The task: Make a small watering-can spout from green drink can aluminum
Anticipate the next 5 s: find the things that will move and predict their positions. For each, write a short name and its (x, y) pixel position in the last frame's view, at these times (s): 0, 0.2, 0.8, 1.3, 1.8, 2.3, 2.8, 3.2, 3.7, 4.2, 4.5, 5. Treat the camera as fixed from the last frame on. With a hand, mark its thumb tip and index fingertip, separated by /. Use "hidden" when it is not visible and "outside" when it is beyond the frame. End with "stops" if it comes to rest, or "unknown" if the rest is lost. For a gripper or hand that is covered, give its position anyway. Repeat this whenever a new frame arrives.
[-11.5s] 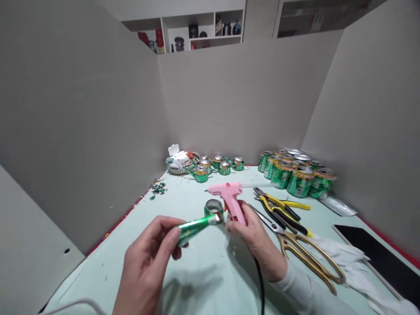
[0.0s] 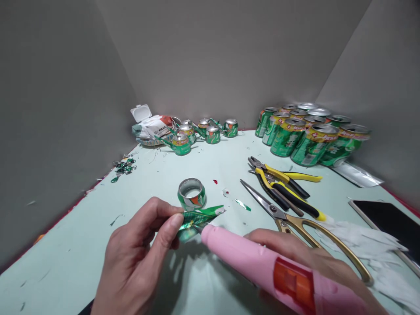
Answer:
rolled green aluminum piece: (199, 219) (200, 219) (202, 220) (203, 221) (180, 211) (15, 268) (26, 269) (178, 278) (225, 262) (225, 263) (224, 271) (228, 289)
pink hot glue gun: (279, 271) (276, 274) (268, 284) (267, 284) (284, 205) (168, 215) (102, 221) stops
left hand: (183, 216)/(184, 227) (183, 218)/(184, 229) (186, 216)/(184, 234) (186, 217)/(185, 236) (162, 205)/(160, 225) outside outside (155, 260)/(148, 295) (205, 249)/(204, 278) (220, 263)/(219, 268) (204, 260)/(202, 273) (206, 275)/(204, 293)

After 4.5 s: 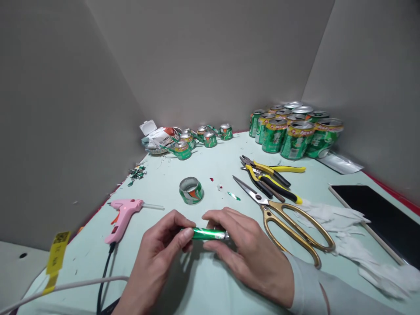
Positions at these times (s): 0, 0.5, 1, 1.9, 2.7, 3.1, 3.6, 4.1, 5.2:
rolled green aluminum piece: (208, 234) (209, 243) (203, 246) (203, 251) (203, 241) (205, 245) (211, 234) (218, 261) (206, 248)
left hand: (194, 227)/(194, 237) (195, 235)/(194, 247) (199, 239)/(203, 247) (208, 246)/(210, 251) (200, 237)/(203, 243) (208, 246)/(211, 252) (216, 241)/(225, 244) (200, 237)/(205, 230) (208, 239)/(203, 248)
right hand: (205, 243)/(201, 228) (207, 245)/(211, 251) (215, 243)/(204, 249) (218, 256)/(203, 258) (204, 246)/(212, 255) (208, 245)/(215, 254) (209, 240)/(214, 253) (206, 240)/(211, 269) (210, 259)/(203, 263)

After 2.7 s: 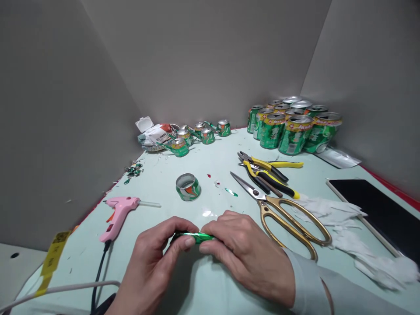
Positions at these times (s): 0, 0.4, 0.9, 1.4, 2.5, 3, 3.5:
rolled green aluminum piece: (199, 237) (201, 241) (205, 230) (212, 257) (202, 245) stops
left hand: (195, 233)/(199, 239) (203, 242)/(206, 248) (210, 237)/(220, 240) (195, 233)/(199, 226) (204, 235)/(198, 245) (207, 235)/(198, 249) (206, 237)/(199, 251)
right hand: (199, 243)/(207, 252) (203, 241)/(211, 250) (203, 236)/(208, 249) (201, 236)/(205, 265) (206, 256)/(199, 260) (203, 240)/(208, 271) (205, 246)/(207, 267)

